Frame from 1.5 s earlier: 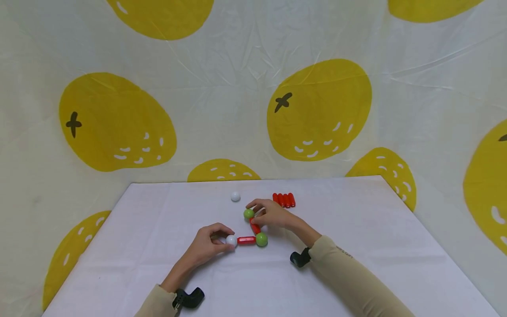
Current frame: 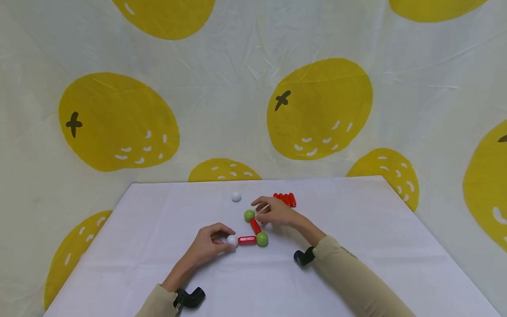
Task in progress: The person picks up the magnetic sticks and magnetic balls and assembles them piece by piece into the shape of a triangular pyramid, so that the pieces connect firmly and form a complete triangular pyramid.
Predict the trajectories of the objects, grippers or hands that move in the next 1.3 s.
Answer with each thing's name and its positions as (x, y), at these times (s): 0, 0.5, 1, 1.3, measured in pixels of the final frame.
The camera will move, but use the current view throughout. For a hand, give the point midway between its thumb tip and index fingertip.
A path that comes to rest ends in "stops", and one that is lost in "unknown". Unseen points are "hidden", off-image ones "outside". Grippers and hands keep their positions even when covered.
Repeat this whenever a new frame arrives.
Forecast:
right hand: (259, 213) (272, 202) (288, 196) (296, 193)

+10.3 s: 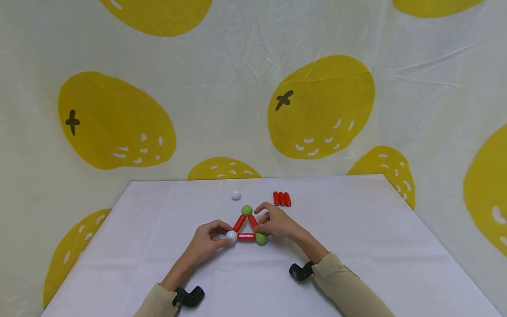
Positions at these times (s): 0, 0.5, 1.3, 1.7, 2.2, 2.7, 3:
right hand: (259, 222) (259, 222) (259, 223) (260, 223) (260, 224) (262, 219) (268, 208)

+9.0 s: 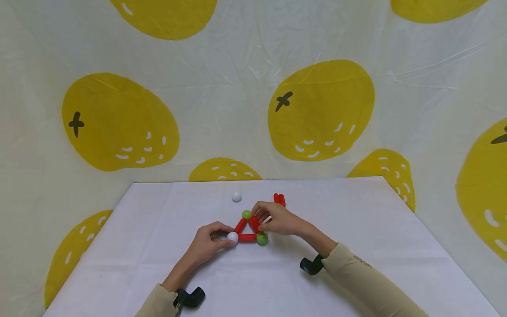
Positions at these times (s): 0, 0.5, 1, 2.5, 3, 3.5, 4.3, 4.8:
right hand: (260, 224) (259, 224) (259, 224) (267, 211) (282, 194) (284, 194) (287, 198) (288, 198)

